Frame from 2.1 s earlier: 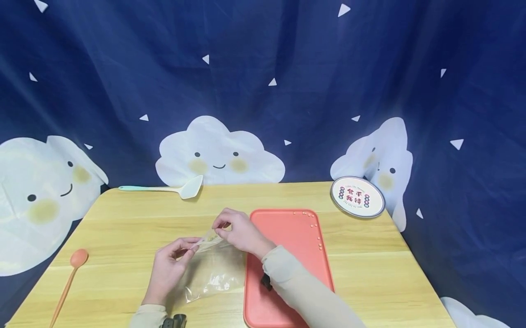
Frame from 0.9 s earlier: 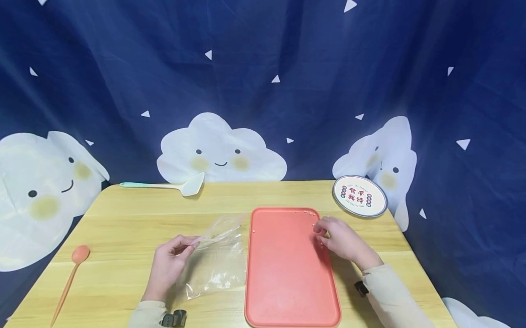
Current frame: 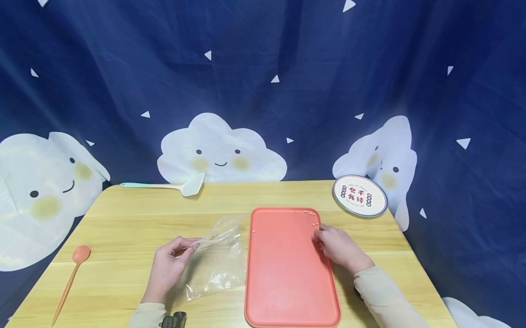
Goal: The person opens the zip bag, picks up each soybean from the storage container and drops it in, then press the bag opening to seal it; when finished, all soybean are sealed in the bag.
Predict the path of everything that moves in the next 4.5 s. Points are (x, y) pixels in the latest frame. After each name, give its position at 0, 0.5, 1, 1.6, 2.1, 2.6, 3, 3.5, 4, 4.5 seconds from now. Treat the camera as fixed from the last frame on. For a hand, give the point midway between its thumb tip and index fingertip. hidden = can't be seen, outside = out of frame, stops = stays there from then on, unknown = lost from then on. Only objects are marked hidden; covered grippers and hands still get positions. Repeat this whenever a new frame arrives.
soybean: (315, 239) (299, 224) (243, 217) (223, 228) hidden hidden hidden hidden hidden hidden
soybean: (322, 249) (322, 249) (322, 249) (322, 249) (322, 249) (322, 249) (322, 249) (317, 246) (307, 234) (262, 216)
right hand: (319, 244) (297, 227) (240, 220) (220, 228) (262, 218) (310, 234) (319, 249) (320, 250) (305, 236) (261, 219)

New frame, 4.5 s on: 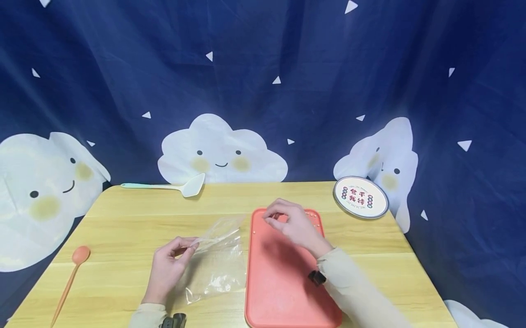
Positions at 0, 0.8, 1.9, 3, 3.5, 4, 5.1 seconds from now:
soybean: (264, 218) (218, 227) hidden hidden hidden hidden hidden
soybean: (315, 227) (315, 227) hidden (314, 228) (308, 229) (271, 216) (224, 228)
right hand: (262, 221) (214, 229) (300, 228) (318, 238) (307, 232) (269, 219) (221, 230)

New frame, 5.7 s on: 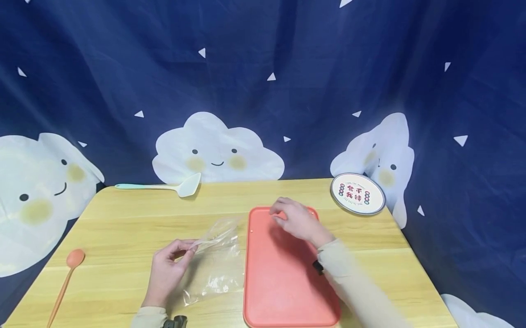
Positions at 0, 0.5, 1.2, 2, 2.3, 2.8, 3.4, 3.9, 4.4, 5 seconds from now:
soybean: hidden hidden (308, 214) (298, 214) (280, 211) (233, 224) (220, 231) hidden hidden hidden
right hand: (269, 217) (308, 220) (309, 222) (295, 216) (278, 213) (231, 226) (217, 232) (261, 216) (306, 218) (314, 224)

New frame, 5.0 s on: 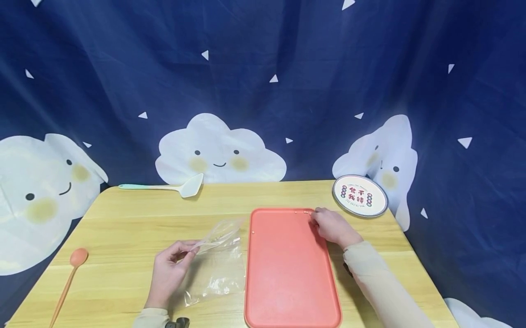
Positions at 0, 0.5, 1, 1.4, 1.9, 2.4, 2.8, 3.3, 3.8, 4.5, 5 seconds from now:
soybean: (316, 223) (314, 222) (284, 216) (252, 222) (221, 231) hidden hidden hidden hidden hidden hidden
soybean: hidden hidden hidden hidden (309, 215) (309, 215) (309, 214) (309, 214) (309, 213) (303, 209) (274, 208)
right hand: (316, 226) (311, 224) (281, 219) (248, 225) (218, 233) (239, 226) (287, 212) (308, 213) (310, 215) (302, 210) (272, 210)

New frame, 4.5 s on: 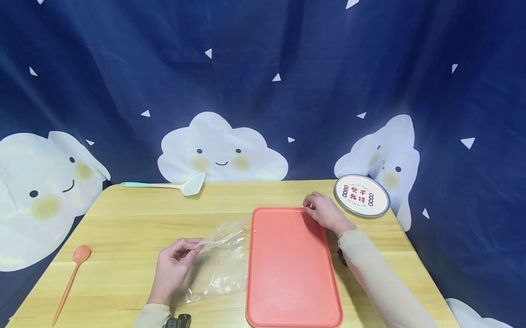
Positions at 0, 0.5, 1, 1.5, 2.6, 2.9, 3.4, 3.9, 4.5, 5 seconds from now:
soybean: (305, 208) (277, 207) (229, 226) (231, 227) hidden hidden hidden hidden hidden hidden
soybean: hidden hidden (313, 212) (313, 212) hidden hidden (312, 211) (294, 207) (234, 224) (226, 232)
right hand: (304, 209) (274, 209) (225, 228) (227, 228) (313, 215) (313, 216) (312, 216) (292, 210) (231, 225) (223, 233)

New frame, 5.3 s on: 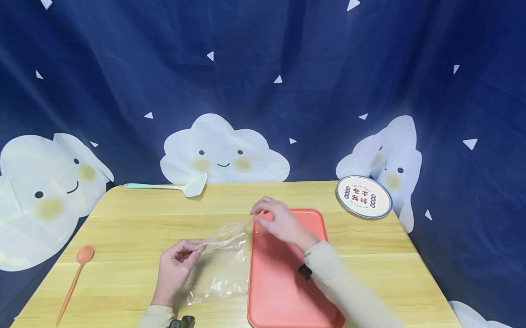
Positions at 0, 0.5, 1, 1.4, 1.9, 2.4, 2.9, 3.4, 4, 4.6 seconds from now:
soybean: hidden hidden hidden (308, 213) (304, 212) (286, 213) (247, 222) (226, 232) hidden hidden
right hand: (250, 219) (302, 208) (307, 214) (307, 215) (304, 213) (283, 215) (244, 225) (223, 233) (252, 222) (305, 212)

